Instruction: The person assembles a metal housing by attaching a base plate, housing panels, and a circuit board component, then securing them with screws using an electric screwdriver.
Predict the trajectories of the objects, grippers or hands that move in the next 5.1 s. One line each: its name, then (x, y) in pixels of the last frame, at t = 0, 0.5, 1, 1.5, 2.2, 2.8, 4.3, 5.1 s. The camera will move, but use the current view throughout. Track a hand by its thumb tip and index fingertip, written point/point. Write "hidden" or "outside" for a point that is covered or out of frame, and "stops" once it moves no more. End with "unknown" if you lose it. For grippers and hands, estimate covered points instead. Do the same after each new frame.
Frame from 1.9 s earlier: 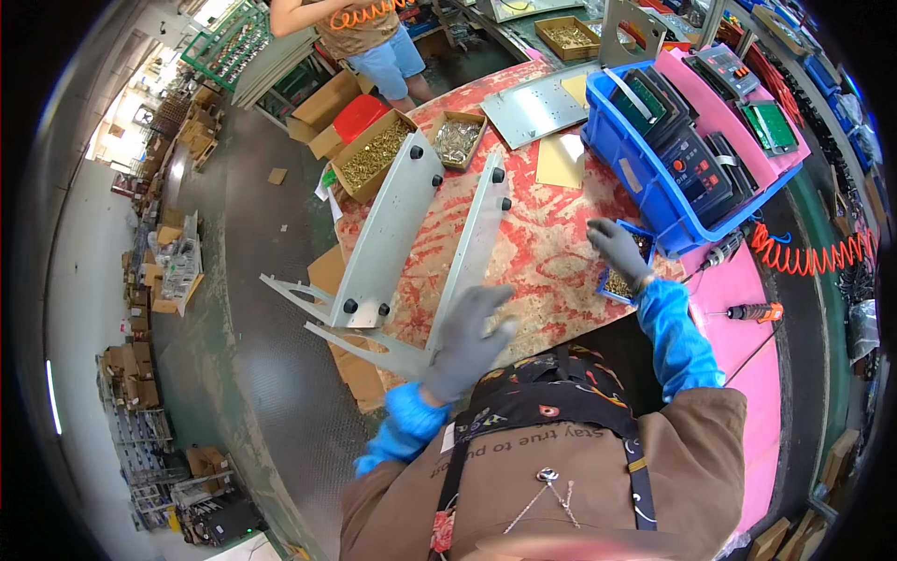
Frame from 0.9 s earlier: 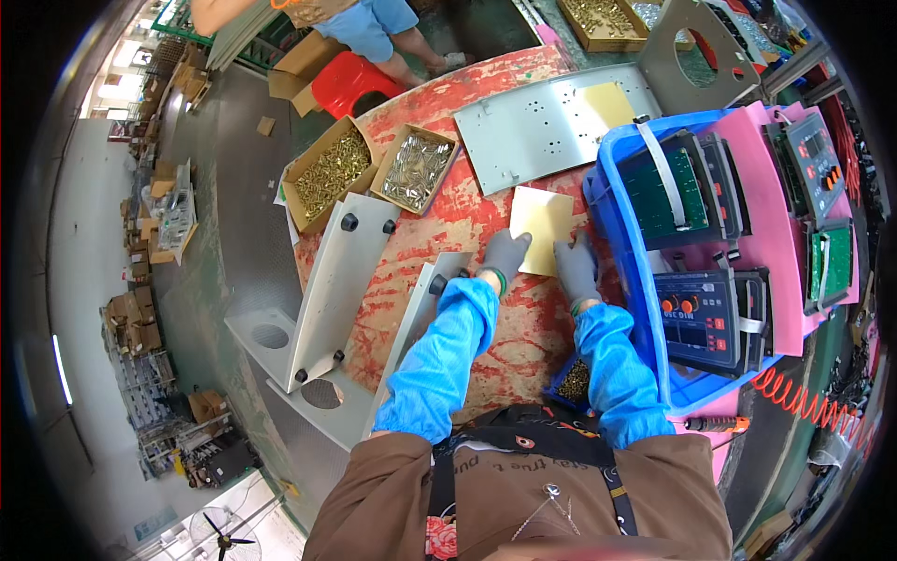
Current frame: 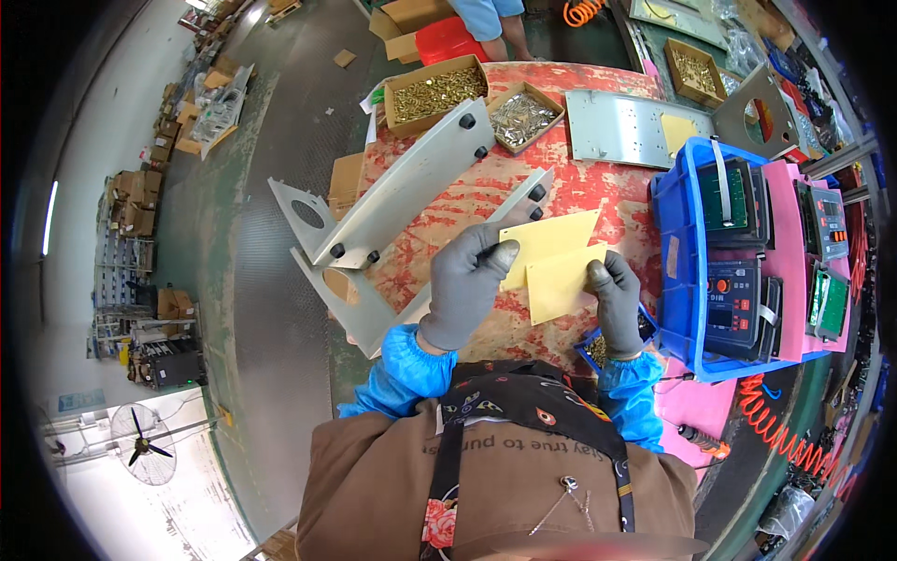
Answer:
yellow rectangular plate: (565, 282) (418, 245) (367, 290) (422, 301) hidden hidden hidden hidden
yellow rectangular plate: (547, 238) (296, 189) (373, 196) hidden hidden hidden hidden hidden
black and orange electric screwdriver: (702, 442) (702, 442) (702, 442) (702, 442) (702, 442) (702, 442) (702, 442) (681, 454)
left hand: (515, 249)/(514, 234) (268, 215)/(268, 197) (355, 194)/(357, 193) (370, 238)/(373, 227) (335, 189)/(344, 174) (545, 348)/(560, 317) (520, 333)/(536, 332) (554, 354)/(565, 350)
right hand: (592, 267)/(583, 261) (475, 225)/(468, 209) (398, 252)/(391, 251) (465, 280)/(461, 280) (469, 304)/(456, 287) (623, 318)/(623, 314) (572, 366)/(576, 350) (678, 478)/(688, 467)

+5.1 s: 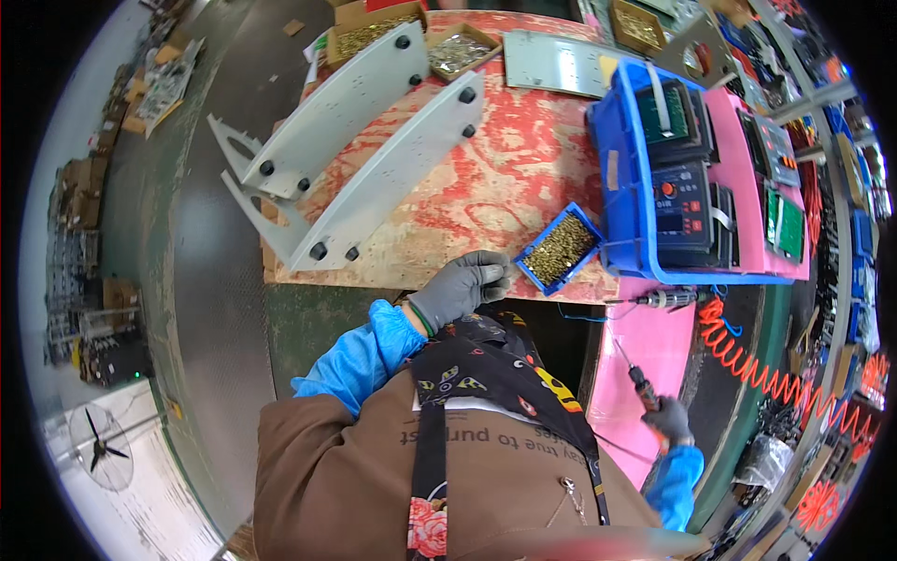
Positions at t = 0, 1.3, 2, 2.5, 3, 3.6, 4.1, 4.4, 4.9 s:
black and orange electric screwdriver: (646, 391) (440, 277) (439, 275) (430, 257) (463, 260) (512, 292) (516, 304) (512, 306) (489, 300)
gray L-shaped metal housing: (394, 175) (394, 175) (394, 175) (394, 175) (394, 175) (418, 182) stops
left hand: (494, 264)/(505, 261) (363, 167)/(380, 177) (355, 168)/(367, 185) (340, 155)/(353, 173) (353, 147)/(369, 158) (425, 197)/(407, 202) (448, 147)/(446, 149) (447, 148)/(442, 151) (390, 158)/(403, 162)
right hand: (646, 418)/(655, 407) (453, 337)/(467, 290) (441, 323)/(461, 281) (420, 302)/(449, 257) (461, 303)/(479, 259) (484, 334)/(518, 303) (484, 341)/(520, 311) (481, 341)/(517, 315) (496, 340)/(506, 309)

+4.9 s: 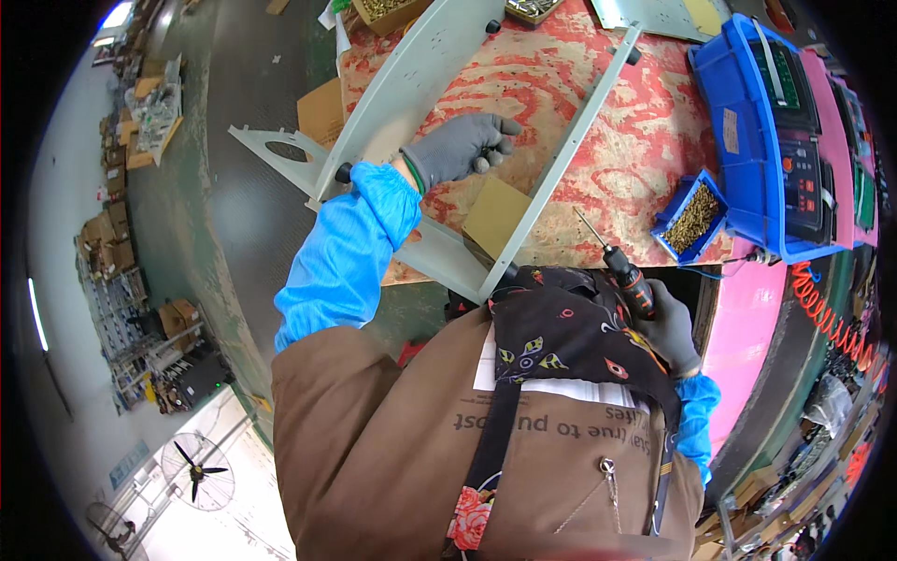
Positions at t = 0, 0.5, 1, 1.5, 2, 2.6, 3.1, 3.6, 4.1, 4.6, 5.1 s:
yellow rectangular plate: (496, 216) (469, 216) (473, 183) (474, 197) (518, 209) (544, 215) (554, 214) (549, 218) (549, 217) (549, 209) (533, 195)
black and orange electric screwdriver: (631, 282) (609, 272) (606, 259) (620, 238) (635, 249) (668, 261) (671, 257) (673, 254) (671, 250) (663, 248) (661, 243)
left hand: (500, 134)/(516, 136) (490, 191)/(488, 186) (496, 149)/(501, 151) (509, 144)/(505, 152) (532, 173)/(549, 174) (551, 178)/(563, 180) (557, 177)/(563, 178) (553, 182)/(552, 184) (555, 180)/(553, 182) (546, 185)/(555, 179) (549, 156)/(560, 168)
right hand: (636, 318)/(644, 286) (625, 308)/(629, 284) (621, 298)/(629, 275) (645, 275)/(648, 254) (643, 277)/(653, 249) (663, 290)/(669, 254) (669, 283)/(673, 248) (673, 279)/(676, 245) (672, 276)/(674, 240) (666, 273)/(666, 240) (666, 269)/(665, 236)

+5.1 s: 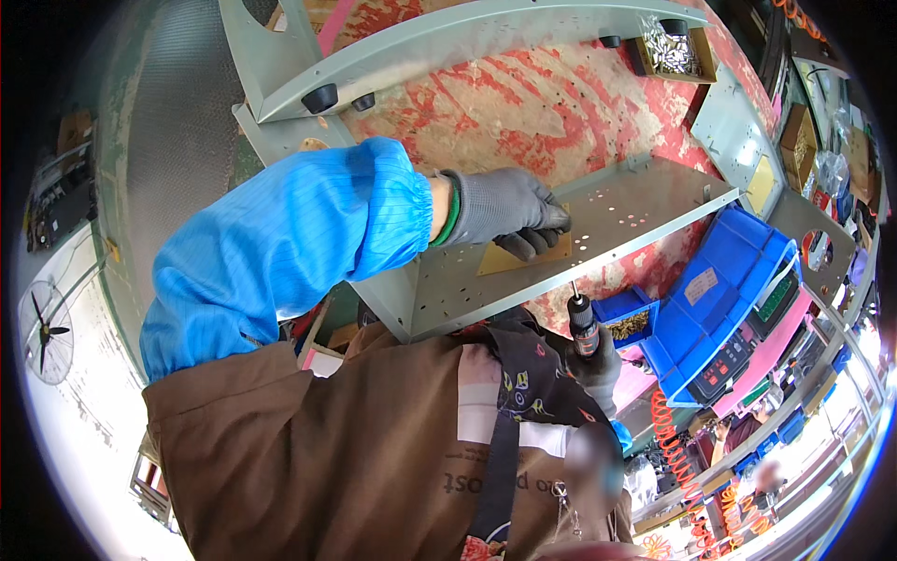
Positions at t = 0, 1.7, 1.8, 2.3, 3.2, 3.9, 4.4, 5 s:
black and orange electric screwdriver: (583, 325) (586, 332) (587, 332) (583, 336) (560, 353) (576, 344) (581, 362) (552, 347)
left hand: (563, 219)/(558, 229) (575, 242)/(553, 242) (575, 241)/(553, 242) (569, 169)/(576, 178) (556, 244)/(551, 256) (619, 283)/(605, 248) (644, 44)/(636, 40) (682, 58)/(666, 44)
right hand: (573, 346)/(592, 323) (575, 358)/(596, 333) (575, 360)/(596, 334) (562, 363)/(591, 344) (551, 386)/(581, 377) (558, 375)/(597, 369) (546, 385)/(583, 379) (536, 373)/(562, 366)

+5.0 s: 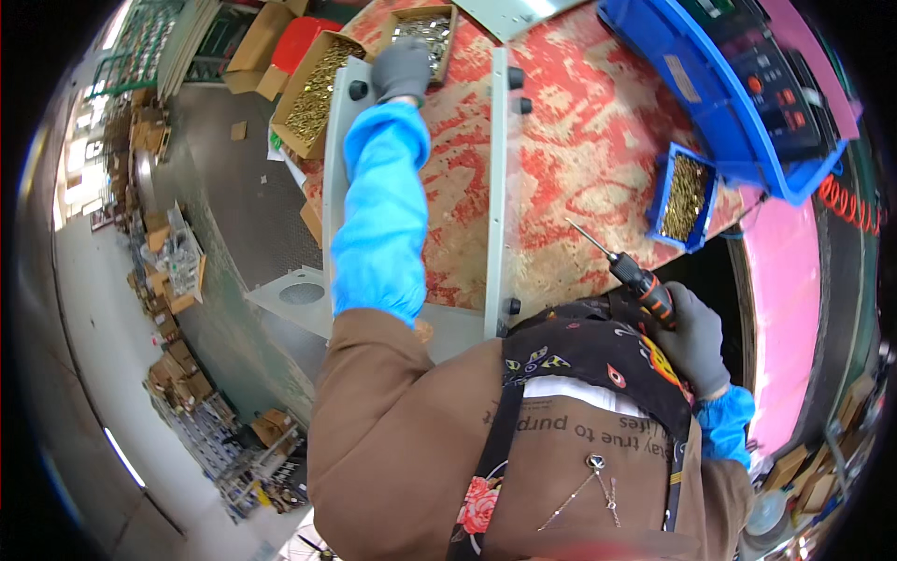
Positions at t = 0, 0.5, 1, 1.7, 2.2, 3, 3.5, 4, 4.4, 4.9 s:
yellow rectangular plate: hidden hidden (552, 241) (556, 250) (558, 260) (557, 263) (537, 277) (532, 277) (528, 277) (523, 278)
black and orange electric screwdriver: (643, 288) (624, 285) (651, 295) (675, 295) (669, 300) (646, 304) (609, 312) (591, 317) (587, 314) (600, 311)
left hand: (423, 39)/(417, 46) (500, 207)/(507, 205) (526, 219)/(530, 212) (535, 204)/(541, 192) (532, 221)/(540, 213) (534, 228)/(541, 217) (519, 235)/(526, 225) (478, 232)/(481, 228) (475, 236)/(476, 230) (508, 231)/(512, 226)
right hand: (653, 320)/(667, 293) (640, 311)/(644, 287) (665, 322)/(663, 292) (681, 327)/(680, 291) (672, 332)/(679, 297) (658, 312)/(646, 294) (630, 322)/(623, 304) (619, 332)/(618, 312) (617, 327)/(613, 309) (623, 324)/(617, 303)

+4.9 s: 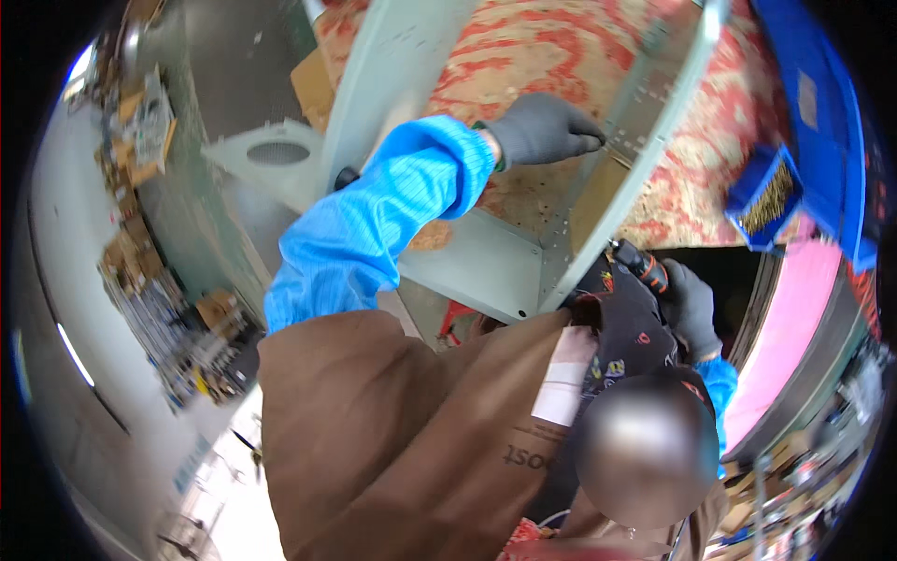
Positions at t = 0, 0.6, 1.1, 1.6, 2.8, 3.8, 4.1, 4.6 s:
black and orange electric screwdriver: (641, 265) (663, 279) (660, 277) (655, 273) (688, 256) stops
left hand: (593, 139)/(592, 136) (548, 202)/(552, 200) (550, 203)/(552, 201) (550, 207)/(552, 204) (570, 104)/(596, 126) (572, 115)/(594, 128) unknown
right hand: (660, 288)/(662, 264) (670, 291)/(669, 268) (670, 289)/(668, 267) (667, 287)/(665, 266) (700, 308)/(731, 281) (692, 307)/(719, 282) (686, 303)/(720, 278) (692, 298)/(726, 275)

